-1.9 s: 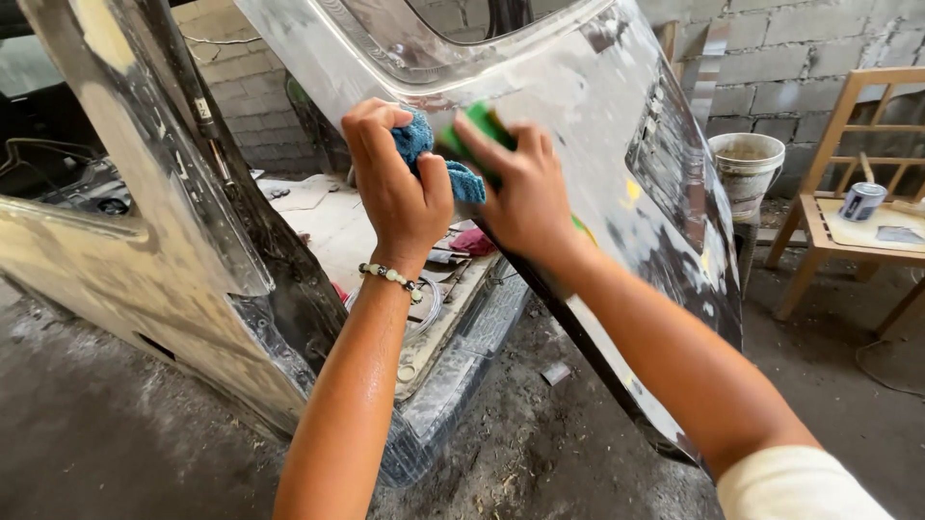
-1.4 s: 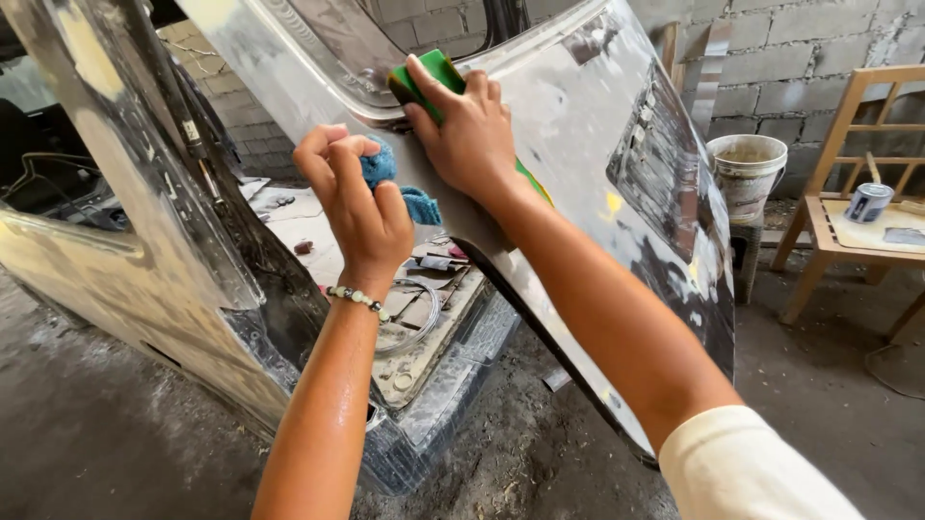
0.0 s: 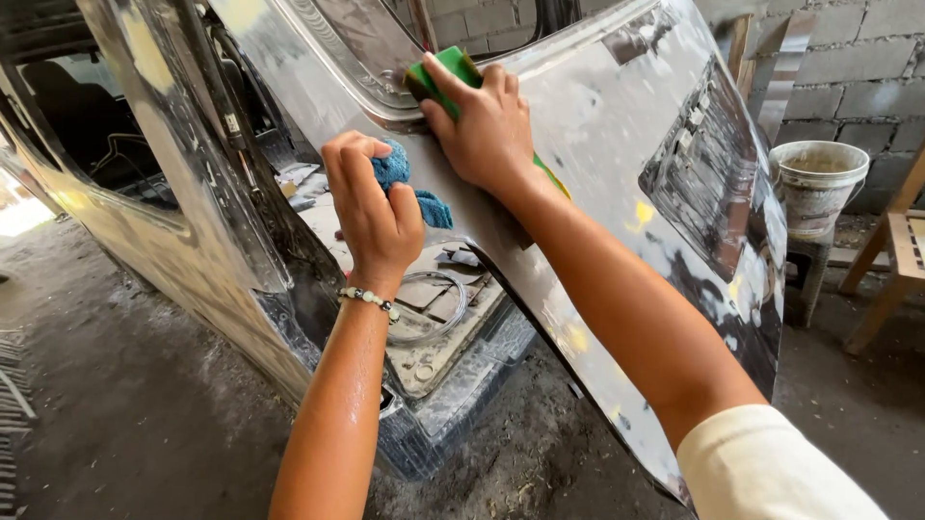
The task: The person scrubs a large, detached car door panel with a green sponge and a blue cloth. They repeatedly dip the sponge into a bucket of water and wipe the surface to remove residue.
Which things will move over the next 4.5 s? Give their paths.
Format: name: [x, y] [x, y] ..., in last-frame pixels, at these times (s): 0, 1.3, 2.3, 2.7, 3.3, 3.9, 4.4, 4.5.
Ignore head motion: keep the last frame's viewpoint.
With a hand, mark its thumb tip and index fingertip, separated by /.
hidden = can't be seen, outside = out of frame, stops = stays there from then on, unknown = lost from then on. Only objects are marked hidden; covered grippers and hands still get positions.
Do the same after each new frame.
green sanding sponge block: [480, 121] [497, 197] [512, 141] [515, 136] [526, 261] [537, 202] [549, 250] [564, 329]
blue cloth: [400, 179] [410, 179] [422, 175] [426, 179] stops
left hand: [393, 179]/[385, 154] [401, 178]/[391, 154] [412, 169]/[406, 145] [419, 174]/[412, 146] [427, 164]/[414, 147] stops
right hand: [426, 117]/[422, 63] [458, 193]/[451, 139] [479, 147]/[483, 96] [473, 133]/[477, 86] [480, 238]/[480, 186] [495, 214]/[496, 163] [506, 263]/[506, 216] [515, 323]/[511, 279]

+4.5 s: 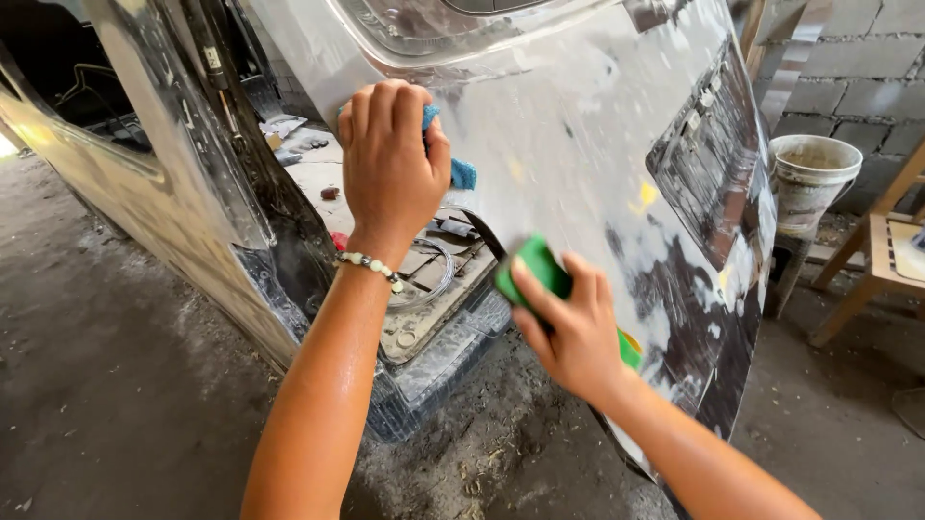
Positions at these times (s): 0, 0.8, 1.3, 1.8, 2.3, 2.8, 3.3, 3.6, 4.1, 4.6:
green sanding sponge block: [564, 306] [547, 274] [546, 253] [553, 251] [566, 232] [580, 166] [554, 231] [562, 159] [544, 190] [561, 151]
blue cloth: [438, 144] [442, 148] [441, 151] [450, 157] [450, 167] [458, 167] [453, 160] [454, 151] [463, 161] [476, 162]
large gray car door panel: [594, 156] [599, 163] [597, 164] [597, 160] [600, 146] [616, 144] [619, 146] [631, 145] [639, 142] [639, 143]
left hand: [436, 120]/[427, 104] [435, 122]/[431, 109] [428, 128]/[427, 110] [448, 143]/[437, 120] [451, 158]/[447, 131] [458, 162]/[459, 139] [447, 152]/[451, 135] [446, 143]/[451, 132] [449, 138]/[451, 135] [458, 144]/[456, 127]
right hand: [515, 296]/[515, 251] [498, 291]/[490, 246] [501, 276]/[495, 228] [513, 263]/[515, 215] [525, 242]/[530, 190] [537, 167]/[547, 114] [509, 206]/[518, 150] [507, 146]/[519, 87] [488, 176]/[487, 114] [512, 145]/[514, 87]

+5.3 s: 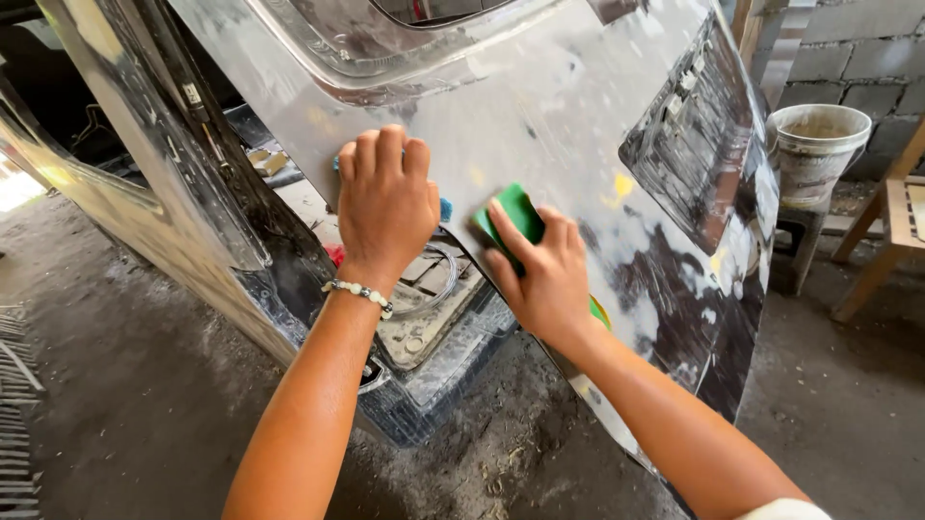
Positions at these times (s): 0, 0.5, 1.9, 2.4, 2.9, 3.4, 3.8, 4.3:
green sanding sponge block: [541, 263] [559, 280] [586, 238] [574, 316] [556, 340] [560, 292] [632, 309] [608, 321]
blue cloth: [434, 201] [453, 205] [482, 211] [486, 209] [491, 228] [481, 228] [491, 225] [481, 222]
large gray car door panel: [567, 150] [561, 152] [568, 146] [568, 138] [564, 157] [557, 154] [560, 158] [538, 160]
left hand: [419, 173]/[414, 153] [465, 187]/[464, 168] [487, 199]/[487, 181] [489, 198]/[489, 177] [490, 205]/[488, 186] [498, 206]/[495, 184] [500, 211]/[496, 191] [481, 216]/[482, 196]
right hand: [494, 238]/[498, 188] [519, 259]/[527, 214] [545, 245]/[555, 201] [539, 307]/[550, 262] [521, 329]/[530, 283] [522, 306]/[532, 261] [604, 284]/[619, 247] [583, 285]/[604, 248]

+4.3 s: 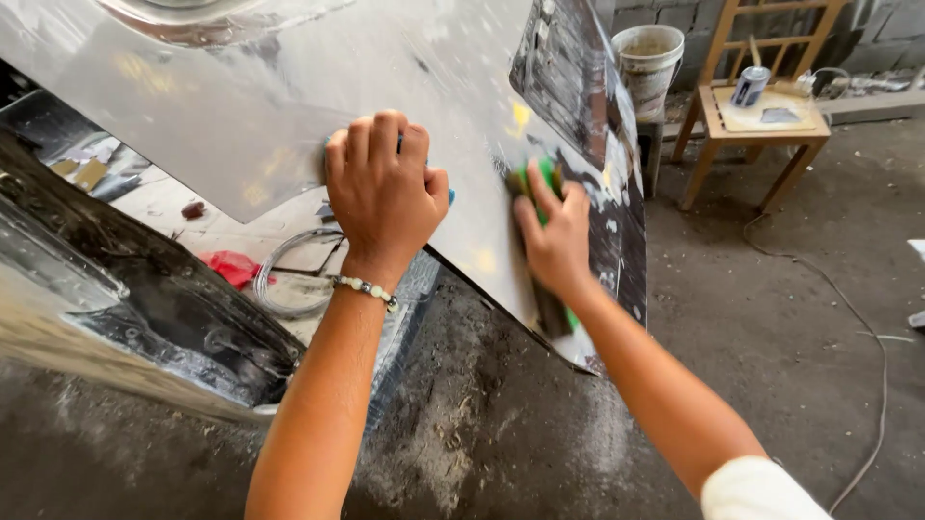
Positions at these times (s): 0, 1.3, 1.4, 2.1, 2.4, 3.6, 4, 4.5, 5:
green sanding sponge block: [549, 243] [552, 321] [557, 307] [589, 274] [597, 246] [601, 246] [602, 297] [590, 308] [581, 336]
blue cloth: [419, 170] [407, 180] [408, 180] [429, 172] [427, 173] [450, 168] [435, 172] [425, 180] [415, 181]
large gray car door panel: [465, 91] [449, 111] [449, 110] [484, 99] [499, 97] [500, 67] [489, 78] [485, 93] [474, 95]
left hand: [417, 164]/[415, 142] [393, 171]/[393, 158] [394, 173]/[394, 161] [411, 167]/[409, 155] [419, 172]/[416, 154] [449, 176]/[445, 147] [440, 173]/[435, 145] [440, 176]/[432, 147] [437, 169]/[426, 137]
right hand: [520, 216]/[530, 176] [532, 263]/[549, 228] [536, 258]/[553, 224] [565, 234]/[580, 205] [574, 217]/[582, 186] [570, 252]/[573, 215] [573, 281]/[578, 246] [556, 294]/[562, 256] [554, 326]/[558, 285]

